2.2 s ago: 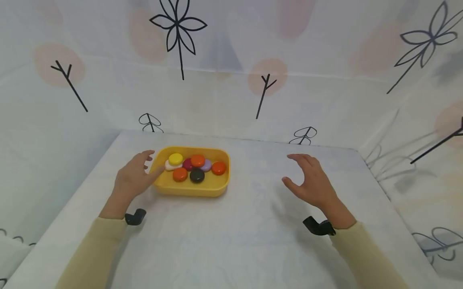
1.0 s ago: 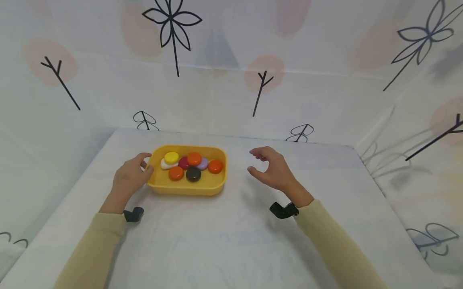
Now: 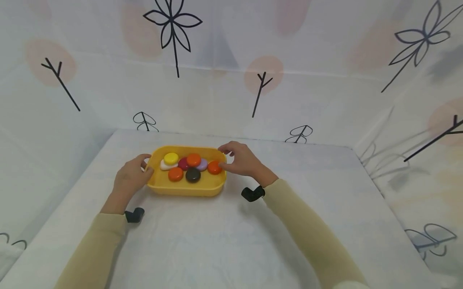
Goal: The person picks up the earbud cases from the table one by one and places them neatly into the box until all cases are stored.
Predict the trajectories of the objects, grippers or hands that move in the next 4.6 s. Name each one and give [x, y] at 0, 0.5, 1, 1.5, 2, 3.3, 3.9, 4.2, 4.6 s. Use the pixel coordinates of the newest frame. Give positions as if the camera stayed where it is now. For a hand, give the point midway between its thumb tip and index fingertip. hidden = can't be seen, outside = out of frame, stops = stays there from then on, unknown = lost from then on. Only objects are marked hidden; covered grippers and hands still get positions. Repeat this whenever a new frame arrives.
right hand: [225, 158] [218, 159] [214, 164] [215, 166] [219, 170] [219, 170] [218, 171] stops

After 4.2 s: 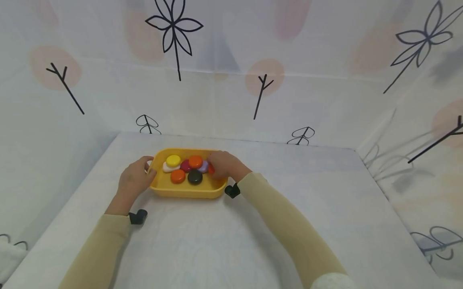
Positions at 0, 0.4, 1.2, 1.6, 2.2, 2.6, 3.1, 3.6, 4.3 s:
orange round earbud case: [212, 169] [212, 169] [212, 166] [212, 163] [217, 160] [223, 159] [231, 160] [240, 164] [252, 169]
right hand: [218, 172] [216, 172] [215, 168] [215, 164] [220, 161] [225, 161] [232, 161] [243, 165] [255, 170]

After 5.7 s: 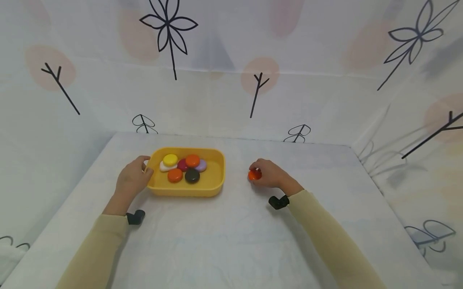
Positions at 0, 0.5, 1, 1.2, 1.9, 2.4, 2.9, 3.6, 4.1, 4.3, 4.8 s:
right hand: [257, 176] [258, 177] [256, 176] [256, 175] [254, 170] [250, 168] [241, 166] [227, 165] [217, 167] [212, 168] [204, 171]

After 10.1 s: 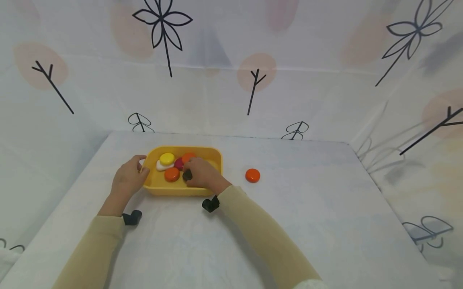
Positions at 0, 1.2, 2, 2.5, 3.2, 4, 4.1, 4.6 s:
black round earbud case: [187, 174] [186, 171] [190, 168] [195, 165] [203, 161] [213, 157] [214, 157] [222, 156]
right hand: [192, 179] [189, 176] [193, 171] [197, 170] [204, 165] [215, 161] [217, 160] [224, 160]

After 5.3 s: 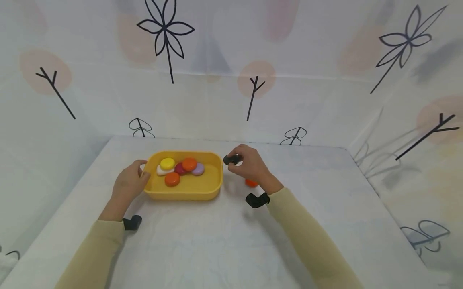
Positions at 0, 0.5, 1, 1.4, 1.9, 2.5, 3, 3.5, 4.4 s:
black round earbud case: [232, 160] [242, 161] [251, 163] [257, 167] [264, 171] [268, 175] [268, 178] stops
right hand: [236, 162] [245, 164] [254, 166] [260, 169] [268, 173] [272, 179] [272, 181] stops

